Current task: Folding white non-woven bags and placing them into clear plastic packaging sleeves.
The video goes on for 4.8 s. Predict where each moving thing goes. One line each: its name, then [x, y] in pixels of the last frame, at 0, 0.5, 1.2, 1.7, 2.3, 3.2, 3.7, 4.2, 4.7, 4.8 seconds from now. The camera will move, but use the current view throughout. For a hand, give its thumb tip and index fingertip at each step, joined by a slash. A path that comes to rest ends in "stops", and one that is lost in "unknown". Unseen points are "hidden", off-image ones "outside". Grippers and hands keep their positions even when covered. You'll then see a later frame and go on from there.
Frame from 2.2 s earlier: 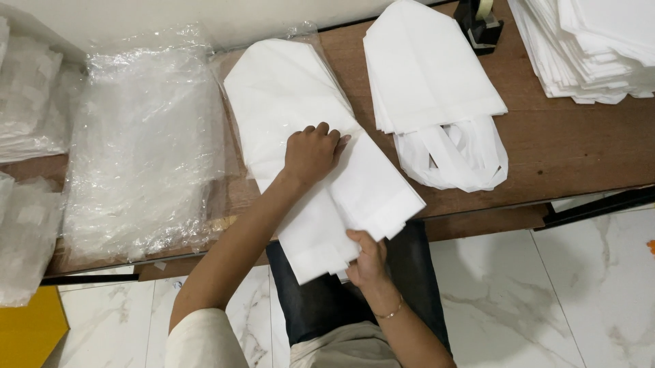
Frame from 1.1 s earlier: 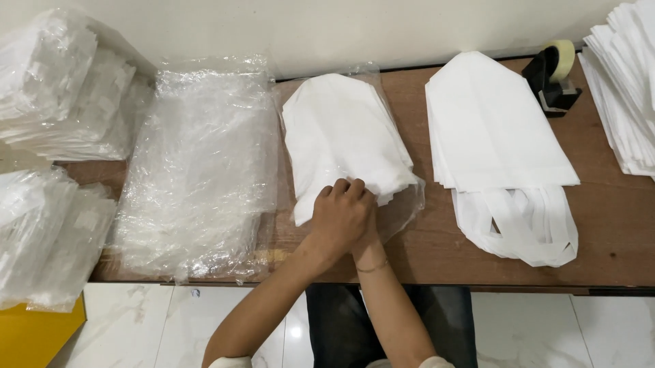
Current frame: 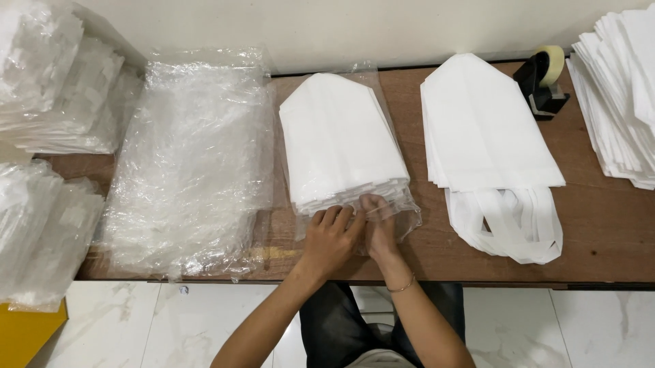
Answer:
white non-woven bag: [487, 127] [487, 127] [487, 127] [488, 125] [496, 125] [502, 133] [510, 139] [515, 160] [534, 201] [531, 200]
left hand: [358, 222]/[360, 216] [366, 231]/[365, 231] [431, 233]/[428, 219] [490, 173]/[471, 160] [502, 173]/[467, 162] [495, 180]/[482, 169] [518, 184]/[504, 175] [532, 201]/[512, 192] [552, 244]/[535, 231] [549, 250]/[533, 236]
right hand: [358, 195]/[358, 194] [338, 204]/[338, 200] [403, 265]/[401, 266] [554, 162]/[575, 156] [593, 143]/[603, 141] [624, 181]/[627, 165] [646, 190]/[649, 177] outside/[623, 219] [615, 225]/[586, 217] [595, 233]/[578, 226]

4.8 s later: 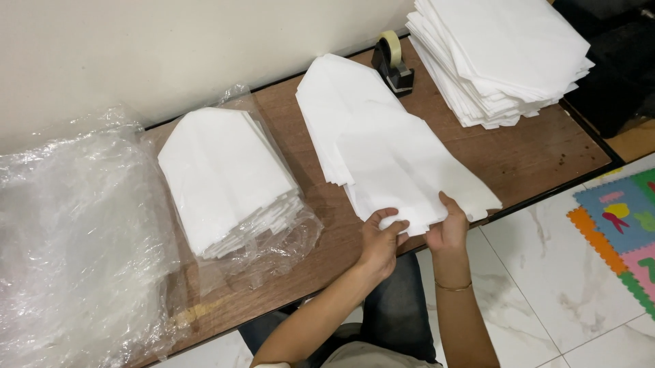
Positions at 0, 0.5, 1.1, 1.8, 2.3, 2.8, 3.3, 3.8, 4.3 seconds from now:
white non-woven bag: [407, 172] [418, 187] [378, 313] [316, 310] [286, 271] [257, 233] [225, 191] [215, 181] [214, 177]
clear plastic packaging sleeve: [231, 192] [231, 192] [225, 198] [229, 196] [230, 195] [231, 201] [222, 200] [222, 196] [217, 193]
left hand: [409, 220]/[397, 211] [309, 258]/[312, 243] [248, 202]/[241, 215] [290, 210]/[272, 229] [287, 220]/[288, 220] [245, 254]/[246, 249] [242, 240]/[247, 233] [245, 251]/[244, 240] [231, 247]/[233, 237]
right hand: [444, 190]/[435, 186] [458, 236]/[447, 227] outside/[419, 367] [354, 361]/[354, 332] [314, 314]/[313, 295] [291, 279]/[293, 265] [249, 228]/[246, 225] [221, 189]/[251, 206] [230, 208]/[239, 209]

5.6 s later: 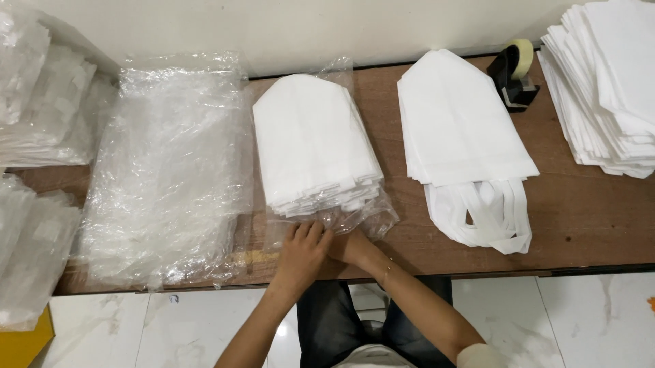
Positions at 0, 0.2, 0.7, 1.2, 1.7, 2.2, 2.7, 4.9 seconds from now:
white non-woven bag: [462, 120] [462, 120] [463, 122] [458, 127] [462, 124] [465, 134] [470, 131] [487, 265]
left hand: [328, 237]/[329, 238] [383, 244]/[378, 208] [471, 165]/[439, 148] [459, 167]/[429, 158] [471, 169]/[442, 156] [462, 178]/[448, 160] [464, 175]/[455, 165] [324, 214]/[342, 211]
right hand: [308, 253]/[321, 249] [370, 264]/[374, 271] [528, 156]/[544, 148] [535, 159]/[553, 151] [553, 143]/[558, 135] [547, 163]/[553, 152] [551, 176]/[568, 155] [518, 344]/[524, 355]

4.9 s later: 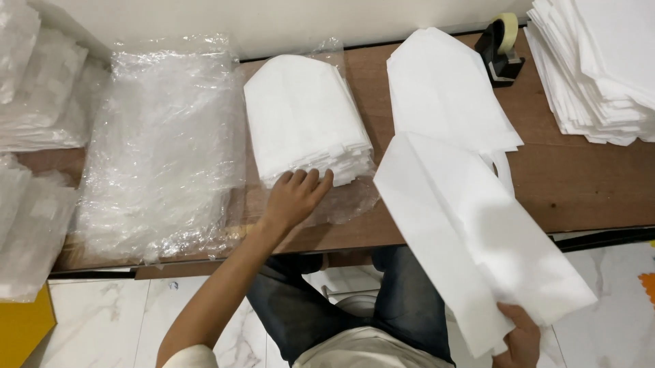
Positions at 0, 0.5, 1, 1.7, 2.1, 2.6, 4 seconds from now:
white non-woven bag: [476, 237] [424, 254] [371, 271] [354, 248] [341, 209] [329, 179] [295, 115]
left hand: [310, 178]/[327, 173] [334, 161]/[331, 163] [342, 172]/[332, 178] [370, 163]/[359, 167] [367, 166]/[356, 173] [319, 180]/[322, 176] [324, 179]/[332, 167]

